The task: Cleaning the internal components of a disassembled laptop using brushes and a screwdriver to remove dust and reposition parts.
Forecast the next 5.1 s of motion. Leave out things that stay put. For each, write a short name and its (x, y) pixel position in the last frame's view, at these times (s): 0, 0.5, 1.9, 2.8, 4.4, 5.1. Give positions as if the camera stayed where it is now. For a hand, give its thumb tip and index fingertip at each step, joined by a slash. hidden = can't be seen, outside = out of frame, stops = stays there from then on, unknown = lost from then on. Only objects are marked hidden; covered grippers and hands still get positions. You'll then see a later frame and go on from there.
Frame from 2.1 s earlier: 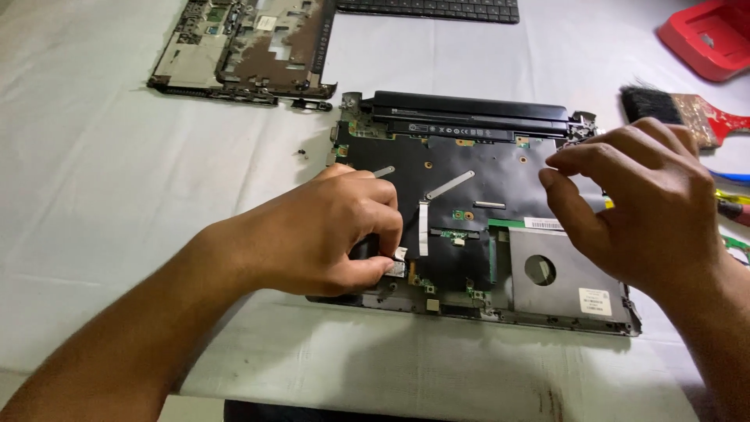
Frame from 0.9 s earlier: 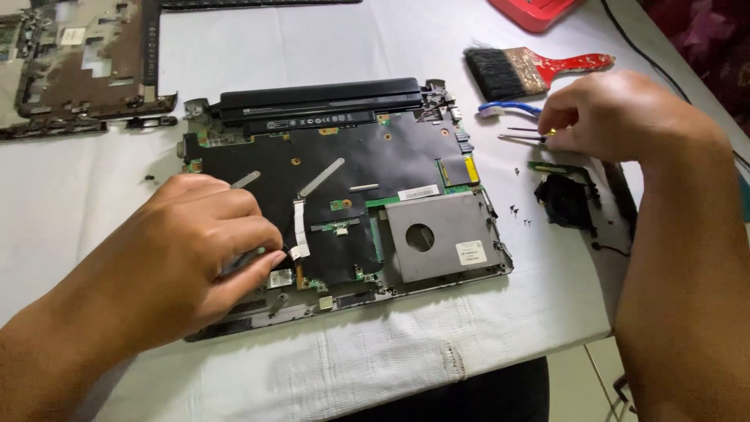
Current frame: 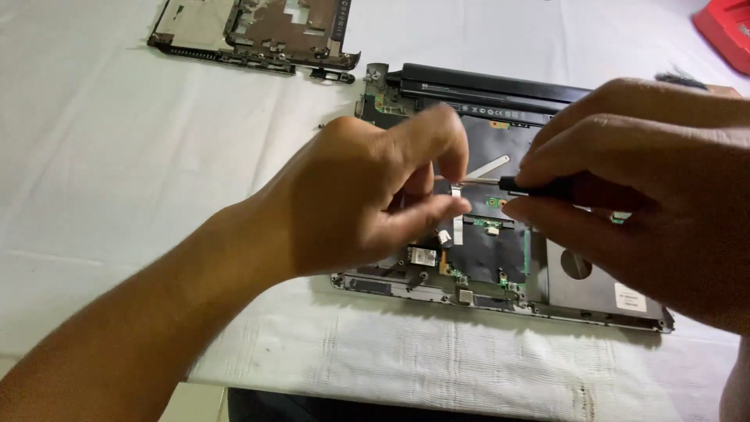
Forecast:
red and black screwdriver: (527, 185) (472, 178) (427, 190) (437, 193) (443, 194) (449, 198)
left hand: (460, 212)/(449, 188) (425, 231)/(426, 232) (435, 225)/(431, 211) (436, 234)/(421, 211) (432, 230)/(408, 235) (397, 249)/(398, 242)
right hand: (488, 209)/(492, 193) (453, 204)/(479, 130) (403, 192)/(435, 165) (402, 216)/(438, 162) unknown

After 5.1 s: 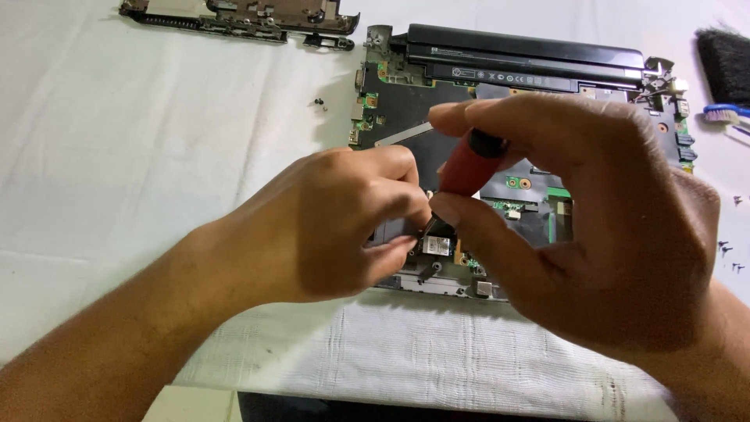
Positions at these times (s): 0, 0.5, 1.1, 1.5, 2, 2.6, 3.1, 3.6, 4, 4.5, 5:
red and black screwdriver: (459, 179) hidden hidden hidden hidden hidden hidden hidden hidden hidden outside
tiny screw: hidden hidden (472, 192) hidden hidden hidden hidden hidden hidden hidden outside
left hand: (408, 244)/(409, 236) (415, 241)/(414, 242) (456, 206)/(457, 194) (442, 217)/(443, 208) (420, 268)/(419, 265) (449, 268)/(471, 227) (441, 262)/(468, 229) (444, 256)/(478, 233) (448, 257)/(447, 250) (463, 236)/(426, 257) (457, 261)/(448, 255)

